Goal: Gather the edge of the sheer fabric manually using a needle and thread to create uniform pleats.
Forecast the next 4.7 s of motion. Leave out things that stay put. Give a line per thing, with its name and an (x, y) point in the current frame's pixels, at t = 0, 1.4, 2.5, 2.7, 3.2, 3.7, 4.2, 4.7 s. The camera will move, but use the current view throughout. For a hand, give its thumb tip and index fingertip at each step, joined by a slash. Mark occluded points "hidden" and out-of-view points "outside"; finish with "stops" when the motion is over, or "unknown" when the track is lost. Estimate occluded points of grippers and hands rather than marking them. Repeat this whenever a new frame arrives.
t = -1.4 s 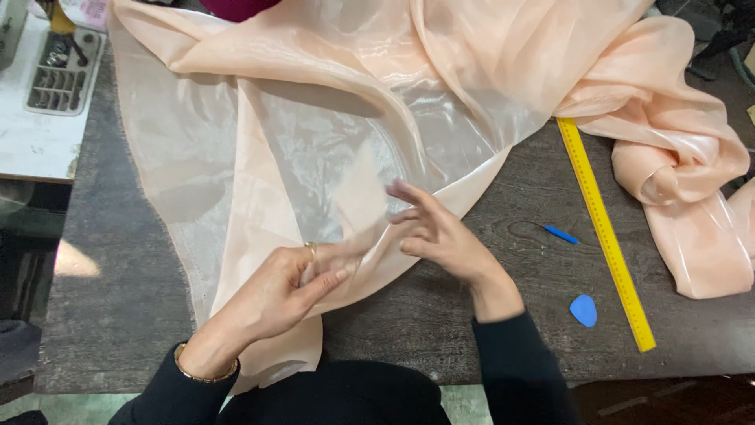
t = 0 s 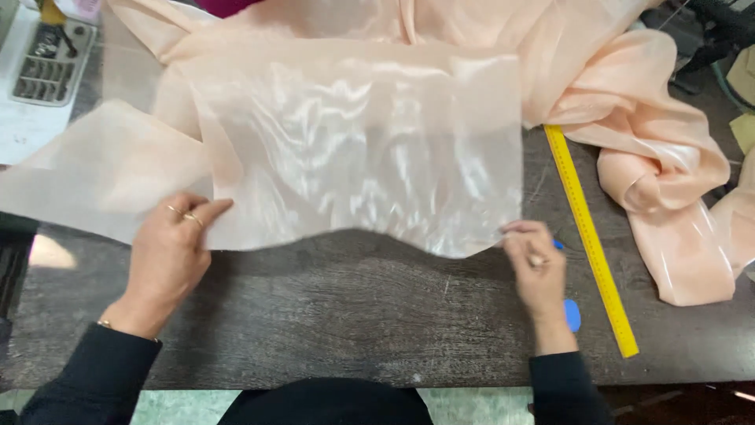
sheer peach fabric: (366, 118) (410, 156) (398, 164) stops
left hand: (195, 226)/(225, 200) (377, 259)/(388, 241) (344, 300)/(335, 257) (335, 293)/(330, 262) (338, 289)/(343, 266) stops
right hand: (509, 239)/(500, 247) (518, 252)/(508, 265) (470, 296)/(470, 255) (469, 297)/(468, 255) (483, 286)/(478, 262) (533, 258)/(521, 255) (657, 222)/(646, 247) (547, 236)/(549, 238)

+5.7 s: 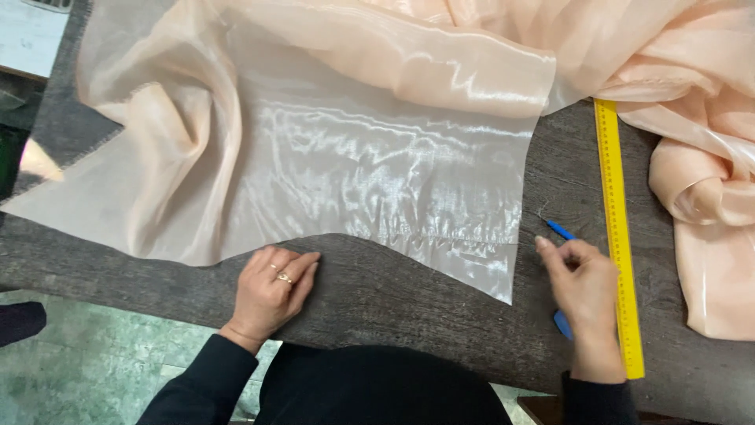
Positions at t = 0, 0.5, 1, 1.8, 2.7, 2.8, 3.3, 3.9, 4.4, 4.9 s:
sheer peach fabric: (395, 116) (390, 99) (381, 102) (367, 122) (376, 121) (382, 122) (394, 122) (399, 109) (403, 101) (391, 99)
left hand: (314, 264)/(316, 253) (187, 211)/(186, 206) (160, 148)/(145, 154) (167, 210)/(167, 193) (127, 176)/(73, 130) (129, 163)/(92, 140) (106, 29)/(100, 57) outside (164, 23)/outside (169, 153)/(157, 116)
right hand: (541, 240)/(556, 273) (489, 259)/(485, 258) (385, 178)/(385, 151) (439, 226)/(430, 222) (523, 203)/(521, 196) (525, 210)/(532, 202) (530, 215)/(536, 221) (531, 210)/(532, 217) (526, 213)/(525, 216) (517, 213)/(522, 215)

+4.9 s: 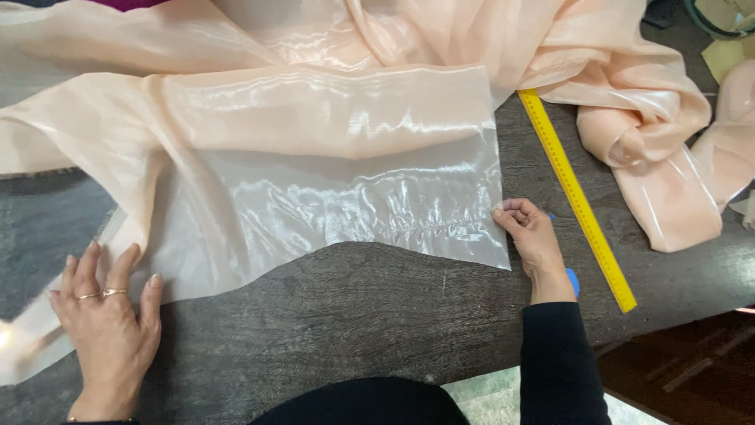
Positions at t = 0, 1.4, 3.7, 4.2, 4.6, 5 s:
sheer peach fabric: (348, 148) (359, 162) (356, 154) (351, 155) (354, 157) (360, 157)
left hand: (158, 280)/(134, 251) (139, 278)/(126, 253) unknown
right hand: (494, 211)/(499, 211) (499, 207)/(503, 222) (513, 203)/(508, 220) (508, 202)/(506, 223) (512, 202)/(511, 226) (512, 202)/(512, 226)

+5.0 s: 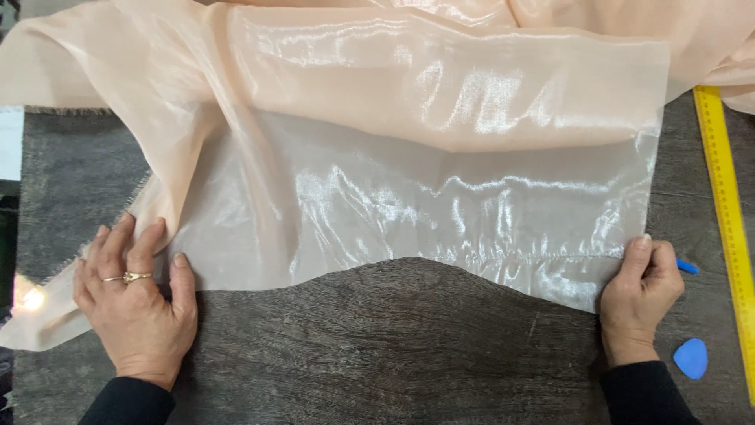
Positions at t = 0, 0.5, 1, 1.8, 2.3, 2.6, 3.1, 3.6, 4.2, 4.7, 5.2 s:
sheer peach fabric: (442, 142) (442, 140) (440, 140) (437, 138) (448, 129) (441, 129) (441, 134) (451, 126) (551, 178) (630, 271) (587, 254)
left hand: (179, 258)/(158, 227) (178, 257)/(160, 227) (178, 258)/(159, 228) (178, 258)/(160, 229) (173, 253)/(157, 225) (176, 255)/(160, 226) (179, 259)/(162, 228) (177, 256)/(159, 227) outside outside outside
right hand: (645, 242)/(635, 272) (645, 240)/(633, 270) (645, 240)/(634, 271) (642, 240)/(632, 268) (649, 241)/(631, 268) (649, 242)/(637, 273) (651, 246)/(641, 274) (664, 250)/(618, 245) outside outside outside

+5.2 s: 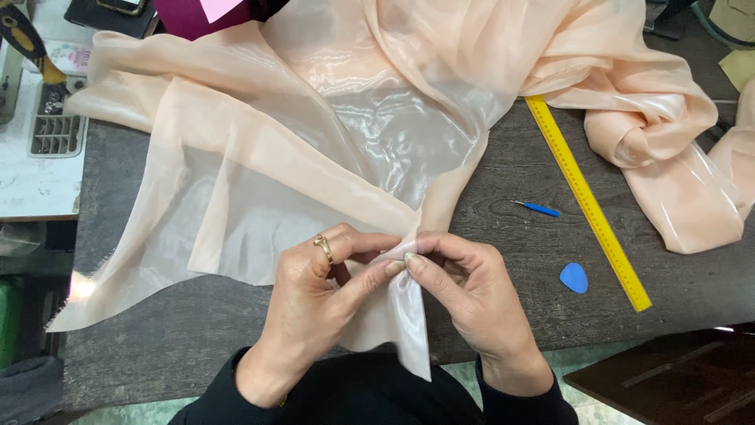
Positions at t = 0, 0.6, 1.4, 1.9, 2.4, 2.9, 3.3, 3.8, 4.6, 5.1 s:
sheer peach fabric: (348, 130) (338, 129) (341, 133) (340, 134) (339, 135) (338, 136) stops
left hand: (400, 266)/(403, 241) (389, 258)/(392, 248) (387, 261)/(394, 247) (389, 264)/(394, 247) (401, 269)/(398, 247) (396, 268)/(392, 267) (392, 269)/(390, 272) (390, 269)/(389, 272) (387, 279)/(385, 280) (390, 278)/(388, 278)
right hand: (409, 264)/(397, 258) (423, 251)/(411, 254) (418, 258)/(411, 259) (416, 260)/(413, 263) (414, 259)/(412, 262) (411, 263)/(415, 272) (411, 266)/(410, 270) (411, 268)/(412, 270) stops

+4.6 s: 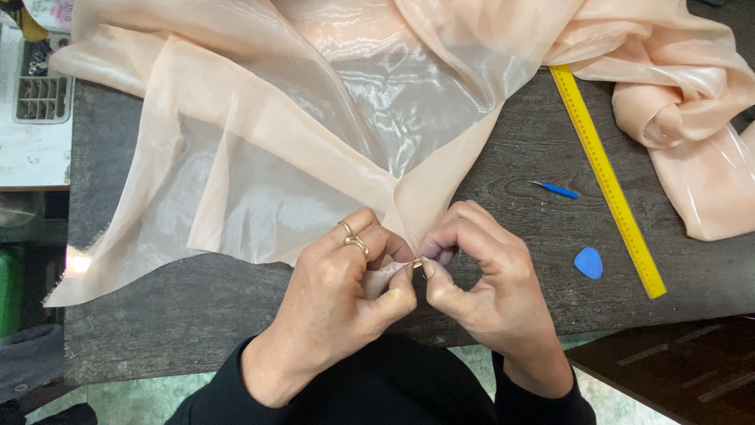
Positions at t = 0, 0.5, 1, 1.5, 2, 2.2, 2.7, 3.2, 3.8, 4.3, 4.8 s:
left hand: (399, 268)/(397, 269) (402, 267)/(401, 267) (392, 267)/(401, 265) (402, 263)/(411, 256) (404, 265)/(412, 259) (403, 266)/(411, 260) (403, 264)/(409, 264) (408, 263)/(407, 266) (389, 254)/(392, 259) (393, 255)/(396, 265) (397, 265)/(406, 268)
right hand: (428, 261)/(432, 270) (426, 258)/(432, 264) (439, 246)/(440, 250) (432, 263)/(428, 254) (425, 264)/(421, 260) (423, 264)/(421, 260) (424, 259)/(424, 263) (423, 255)/(424, 261) (491, 258)/(486, 206) (435, 258)/(431, 233) (421, 255)/(426, 264)

